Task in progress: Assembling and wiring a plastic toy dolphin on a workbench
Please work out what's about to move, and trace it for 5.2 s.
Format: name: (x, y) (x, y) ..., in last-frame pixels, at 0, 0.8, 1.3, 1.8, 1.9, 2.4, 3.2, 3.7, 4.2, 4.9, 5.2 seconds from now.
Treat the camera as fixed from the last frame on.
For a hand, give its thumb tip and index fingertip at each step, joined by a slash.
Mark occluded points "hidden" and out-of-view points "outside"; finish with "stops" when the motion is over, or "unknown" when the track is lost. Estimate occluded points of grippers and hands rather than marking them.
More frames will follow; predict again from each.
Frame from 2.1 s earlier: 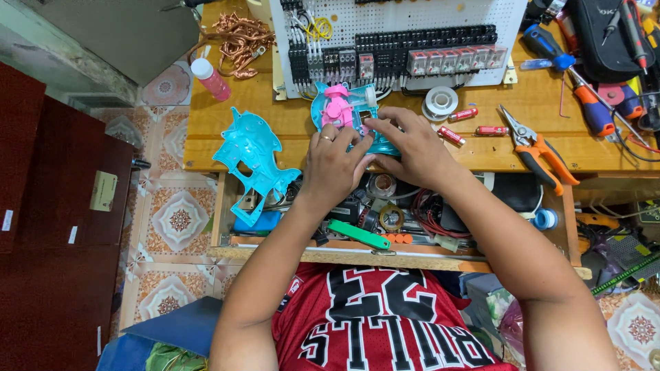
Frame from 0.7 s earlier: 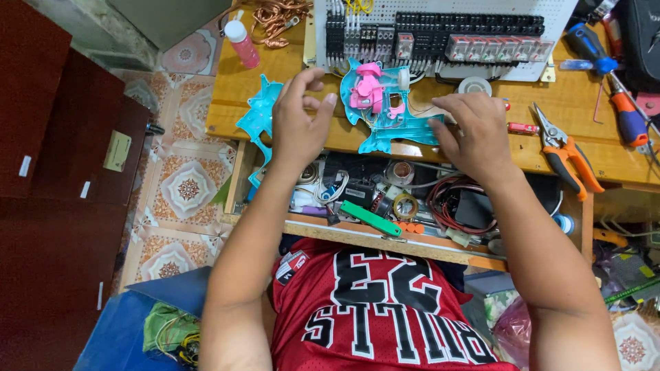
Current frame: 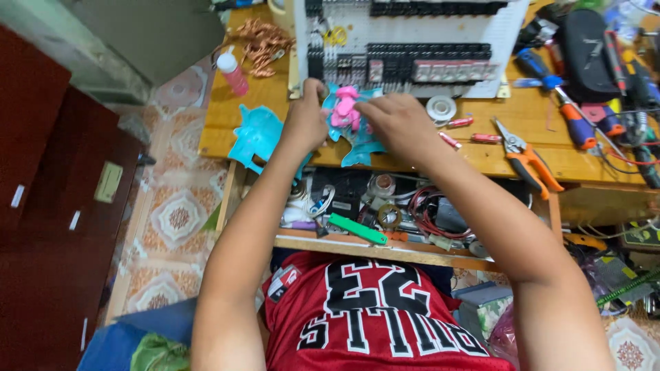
turquoise dolphin cover shell: (260, 139) (260, 139) (271, 151) (260, 134) (262, 130) (348, 150) (332, 159) (365, 112) (407, 92) (385, 111) (363, 121)
left hand: (321, 116)/(323, 96) (225, 121)/(202, 92) (246, 148)/(236, 131) (226, 135)/(227, 131) (230, 132)/(229, 127) (317, 140)/(322, 137) (349, 139)/(360, 134) (311, 108)/(327, 85) (323, 130)/(312, 109) (320, 121)/(317, 105) (322, 111)/(322, 101)
right hand: (369, 118)/(356, 107) (519, 80)/(527, 74) unknown

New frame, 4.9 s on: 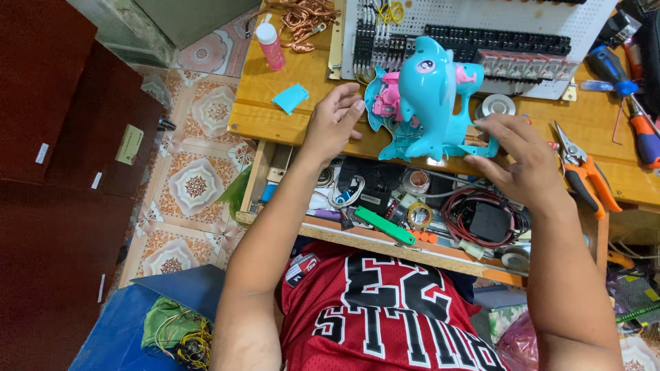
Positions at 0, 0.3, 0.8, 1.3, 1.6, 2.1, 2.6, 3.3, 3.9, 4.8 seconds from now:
turquoise dolphin cover shell: (436, 101) (410, 110) (405, 113) (403, 118) (401, 122) (399, 123) (394, 124) (396, 116) (399, 129) (375, 125)
turquoise dolphin half with pink mechanism: (392, 111) (418, 124) (428, 124) (436, 125) (434, 127) (429, 127) (434, 127) (445, 128) (446, 138) (432, 136)
left hand: (362, 105)/(359, 87) (367, 95)/(364, 83) (393, 95)/(375, 87) (401, 99)/(378, 88) (400, 104)/(377, 94) (390, 98)/(386, 100) (382, 101)/(382, 105) (405, 152)/(389, 128) (408, 169)/(392, 143) (392, 151)/(382, 154)
right hand: (469, 158)/(479, 122) (450, 159)/(456, 127) (445, 158)/(447, 129) (444, 160)/(447, 132) (437, 165)/(441, 133) (439, 163)/(442, 130) (439, 164)/(446, 132) (426, 168)/(437, 131) (420, 171)/(422, 162) (419, 176)/(441, 122)

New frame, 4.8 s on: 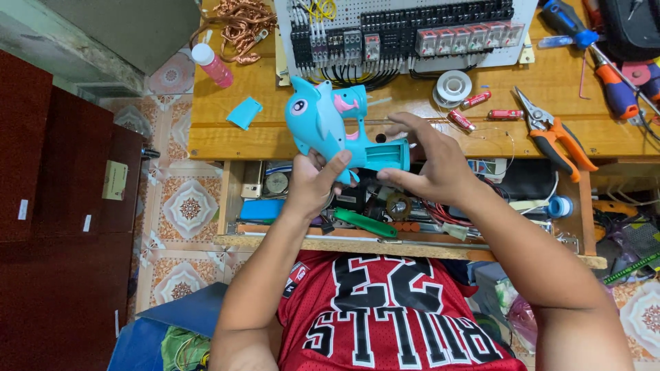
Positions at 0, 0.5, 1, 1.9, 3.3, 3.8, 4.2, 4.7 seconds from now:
turquoise dolphin cover shell: (328, 129) (337, 125) (333, 127) (335, 129) (348, 134) (385, 162) (386, 152) (381, 147)
turquoise dolphin half with pink mechanism: (359, 144) (361, 134) (359, 138) (361, 142) (377, 157) (390, 195) (373, 186) (366, 179)
left hand: (350, 152)/(344, 156) (363, 150)/(354, 160) (360, 149)/(353, 159) (361, 149)/(352, 160) (368, 160)/(359, 165) (375, 187)/(369, 186) (371, 184)/(355, 160) (360, 172)/(350, 148)
right hand: (382, 173)/(392, 114) (371, 165)/(360, 128) (368, 168)/(360, 128) (369, 168)/(358, 128) (386, 150)/(399, 81) (403, 152)/(385, 114) (406, 165)/(399, 108) (405, 165)/(399, 107)

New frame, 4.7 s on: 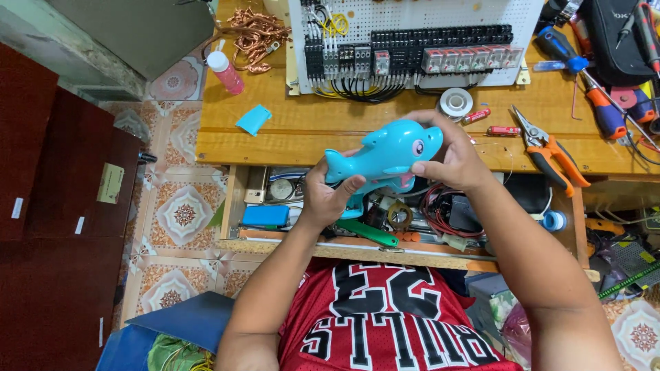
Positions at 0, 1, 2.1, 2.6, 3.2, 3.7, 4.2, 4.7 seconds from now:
turquoise dolphin cover shell: (387, 155) (386, 160) (346, 133) (329, 124) (342, 152) (370, 162) (385, 190) (386, 191)
turquoise dolphin half with pink mechanism: (371, 185) (369, 181) (339, 174) (325, 165) (334, 186) (356, 198) (365, 217) (361, 219)
left hand: (366, 178)/(357, 155) (346, 167)/(350, 161) (328, 143)/(329, 123) (307, 135)/(307, 112) (318, 159)/(322, 148) (356, 169)/(349, 151) (374, 192)/(372, 170) (374, 191)/(375, 173)
right hand: (410, 172)/(405, 118) (401, 181)/(401, 126) (465, 92)/(467, 80) (468, 111)/(463, 103) (508, 149)/(510, 147) (508, 146)/(511, 143) (393, 163)/(401, 160) (389, 163)/(395, 157)

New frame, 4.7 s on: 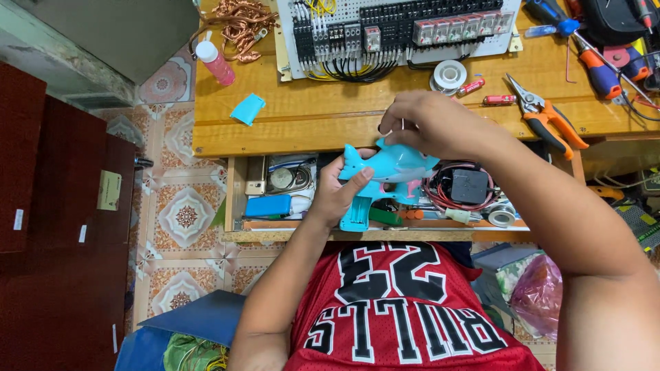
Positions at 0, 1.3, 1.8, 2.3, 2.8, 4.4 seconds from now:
turquoise dolphin cover shell: (387, 168) (364, 134) (349, 133) (360, 123) (368, 117) (370, 112)
turquoise dolphin half with pink mechanism: (364, 198) (393, 155) (382, 139) (385, 114) (389, 105) (389, 98)
left hand: (375, 168)/(374, 151) (366, 154)/(332, 111) (357, 147)/(306, 125) (331, 153)/(299, 114) (350, 146)/(358, 125) (367, 144)/(366, 126)
right hand: (388, 139)/(393, 132) (397, 116)/(399, 69) (413, 139)/(411, 114) (418, 101)/(411, 80) (419, 90)/(403, 76) (629, 15)/(564, 38)

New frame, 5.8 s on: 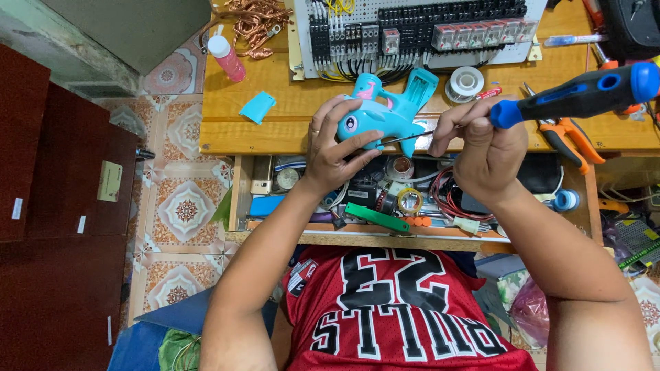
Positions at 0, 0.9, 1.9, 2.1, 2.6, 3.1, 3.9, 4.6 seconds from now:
turquoise dolphin half with pink mechanism: (403, 105) (405, 102) (401, 106) (402, 104) (403, 101) (388, 102) (398, 103) (403, 104)
long screwdriver with blue and black handle: (510, 113) (479, 145) (455, 113) (450, 113) (445, 110) (434, 107) (462, 101) (462, 117)
right hand: (480, 117)/(462, 121) (439, 147)/(436, 145) (408, 129)/(417, 124) (406, 132)/(408, 131) (400, 132)/(405, 125) (404, 134)/(399, 97) (566, 14)/(425, 86) (496, 113)/(476, 60)

